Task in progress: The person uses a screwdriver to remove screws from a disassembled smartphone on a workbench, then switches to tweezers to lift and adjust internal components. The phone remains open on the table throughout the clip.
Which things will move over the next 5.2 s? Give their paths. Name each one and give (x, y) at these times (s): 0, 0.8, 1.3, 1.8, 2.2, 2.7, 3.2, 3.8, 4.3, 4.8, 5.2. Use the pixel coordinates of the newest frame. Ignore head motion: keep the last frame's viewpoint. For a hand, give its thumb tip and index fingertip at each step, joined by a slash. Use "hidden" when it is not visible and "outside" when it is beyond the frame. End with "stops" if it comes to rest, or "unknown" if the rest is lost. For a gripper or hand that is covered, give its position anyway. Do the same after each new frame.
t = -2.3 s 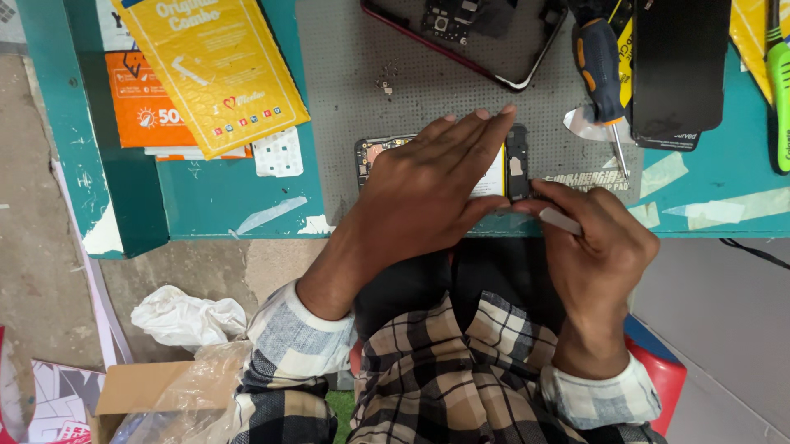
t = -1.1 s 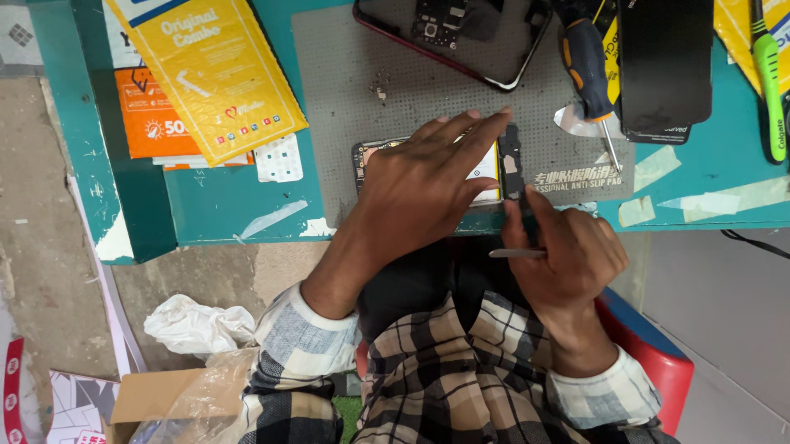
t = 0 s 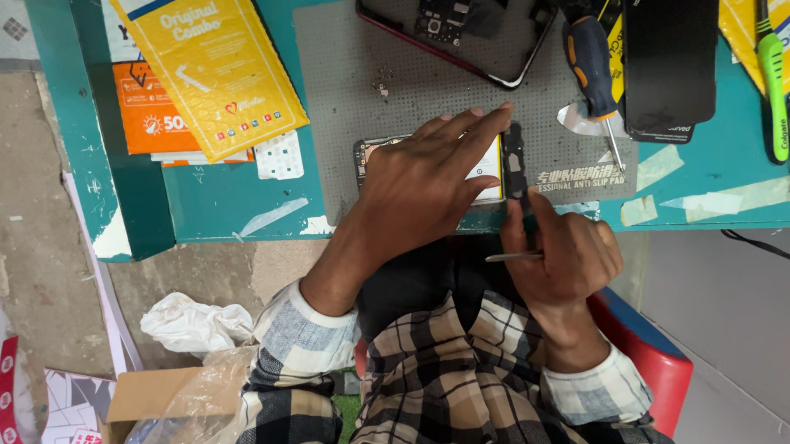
opened smartphone with white battery: (441, 168) (436, 167) (434, 170) (434, 170) (434, 167) (433, 168) (435, 164) (444, 176) (440, 185) (433, 191) (428, 223)
small black speaker module: (515, 160) (514, 160) (526, 159) (530, 158) (529, 157) (525, 158) (517, 159) (524, 177) (497, 202) (495, 200) (465, 242)
metal tweezers: (521, 257) (518, 246) (555, 236) (575, 220) (563, 224) (532, 243) (529, 258) (556, 277) (559, 316) (543, 332) (494, 384)
left hand: (496, 185)/(502, 106) (496, 180)/(516, 110) (489, 174)/(503, 100) (501, 205)/(498, 105) (498, 220)/(500, 107) (498, 213)/(508, 108) (499, 208)/(506, 126) (499, 229)/(481, 142) (492, 247)/(441, 183) (484, 249)/(456, 125) (472, 270)/(417, 168)
right hand: (512, 199)/(534, 190) (506, 199)/(530, 189) (536, 191)/(546, 191) (547, 187)/(560, 182) (545, 190)/(553, 187) (530, 188)/(540, 192) (501, 209)/(537, 189) (511, 217)/(540, 196) (483, 248)/(520, 228) (479, 241)/(515, 231) (465, 269)/(479, 271)

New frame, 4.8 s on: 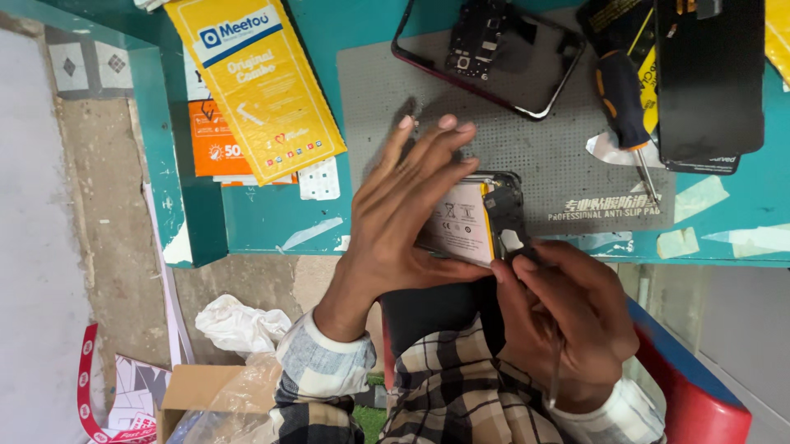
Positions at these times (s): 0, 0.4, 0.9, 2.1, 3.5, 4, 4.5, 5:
opened smartphone with white battery: (449, 218) (441, 247) (422, 256) (428, 250) (408, 262) (430, 232) (462, 190) (461, 182)
small black speaker module: (507, 229) (482, 259) (472, 254) (482, 264) (392, 88) (379, 106) stops
metal tweezers: (554, 364) (498, 415) (459, 410) (510, 425) (403, 86) (591, 138) (701, 243) (634, 192)
left hand: (500, 276)/(471, 159) (484, 296)/(431, 196) (474, 297)/(405, 214) (482, 282)/(409, 209) (468, 298)/(379, 228) (491, 261)/(434, 182) (513, 225)/(497, 141) (517, 224)/(494, 135)
right hand: (495, 268)/(529, 261) (479, 295)/(489, 296) (473, 301)/(461, 299) (471, 311)/(475, 321) (399, 102)/(406, 80) (526, 132)/(546, 121) (635, 211)/(654, 202) (622, 212)/(636, 174)

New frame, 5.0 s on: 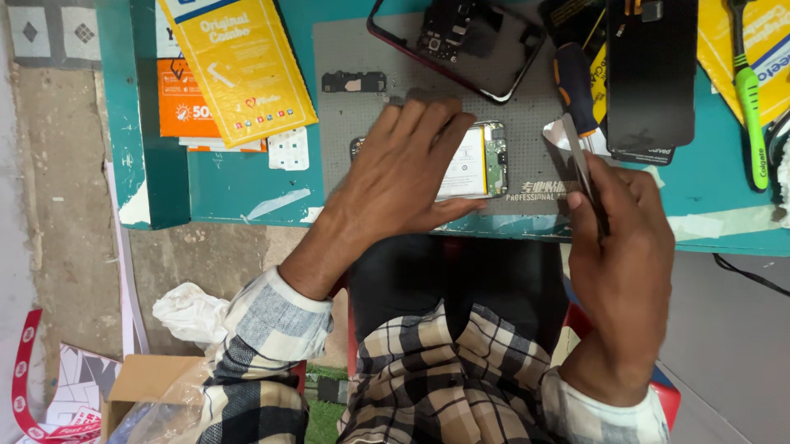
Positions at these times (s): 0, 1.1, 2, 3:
opened smartphone with white battery: (431, 162) (414, 168) stops
metal tweezers: (584, 173) (521, 98) hidden hidden
left hand: (481, 205)/(464, 117) (405, 209)/(382, 112) (403, 195)/(386, 140) (403, 198)/(387, 151)
right hand: (574, 194)/(586, 159) (484, 175)/(499, 135) (413, 142)/(397, 130) (408, 145)/(409, 128)

